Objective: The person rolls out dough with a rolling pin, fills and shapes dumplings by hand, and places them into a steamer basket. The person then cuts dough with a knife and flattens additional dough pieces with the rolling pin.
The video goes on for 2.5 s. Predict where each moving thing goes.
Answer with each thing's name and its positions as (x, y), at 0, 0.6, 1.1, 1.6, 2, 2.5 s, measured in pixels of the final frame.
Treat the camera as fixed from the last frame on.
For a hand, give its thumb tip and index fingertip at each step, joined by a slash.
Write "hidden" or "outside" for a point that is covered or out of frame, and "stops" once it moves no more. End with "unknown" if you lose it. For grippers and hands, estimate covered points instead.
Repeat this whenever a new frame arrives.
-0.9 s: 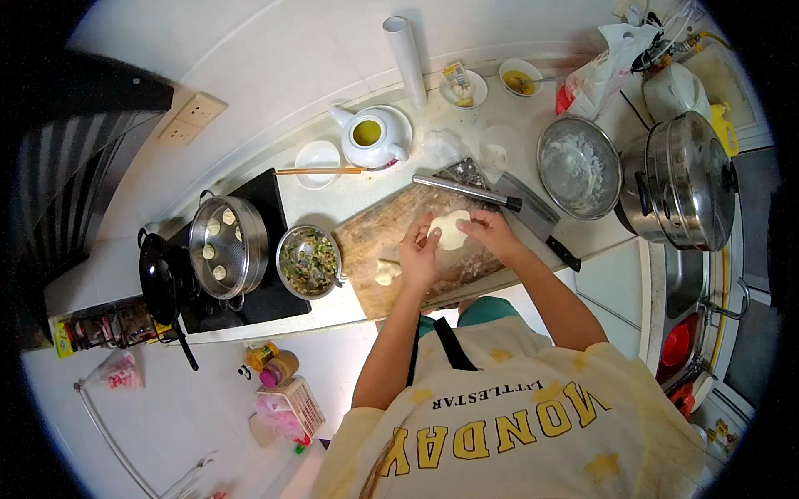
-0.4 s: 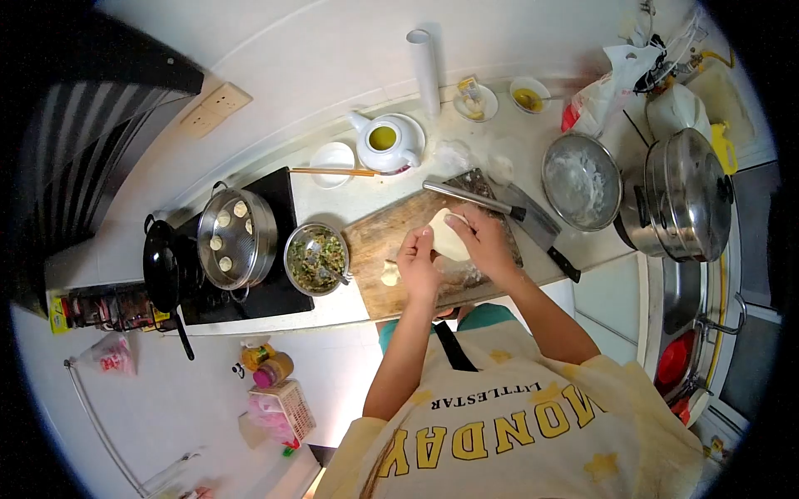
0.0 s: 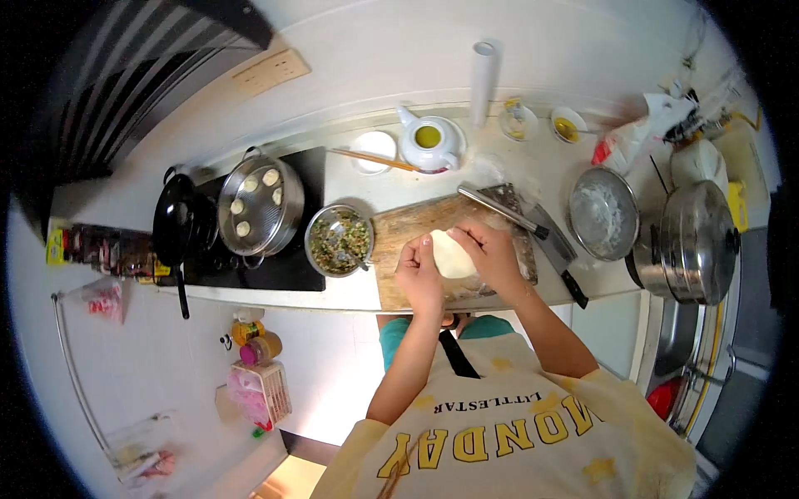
flat round dough wrapper: (452, 254) (338, 307) (301, 312) (309, 314) (311, 320) (313, 313)
left hand: (423, 237)/(431, 238) (337, 297)/(343, 287) (302, 301)/(304, 297) stops
right hand: (452, 236)/(456, 233) (342, 256)/(358, 256) (346, 248)/(357, 251) (357, 257)/(361, 252) (354, 261)/(364, 261) (353, 275)/(357, 273)

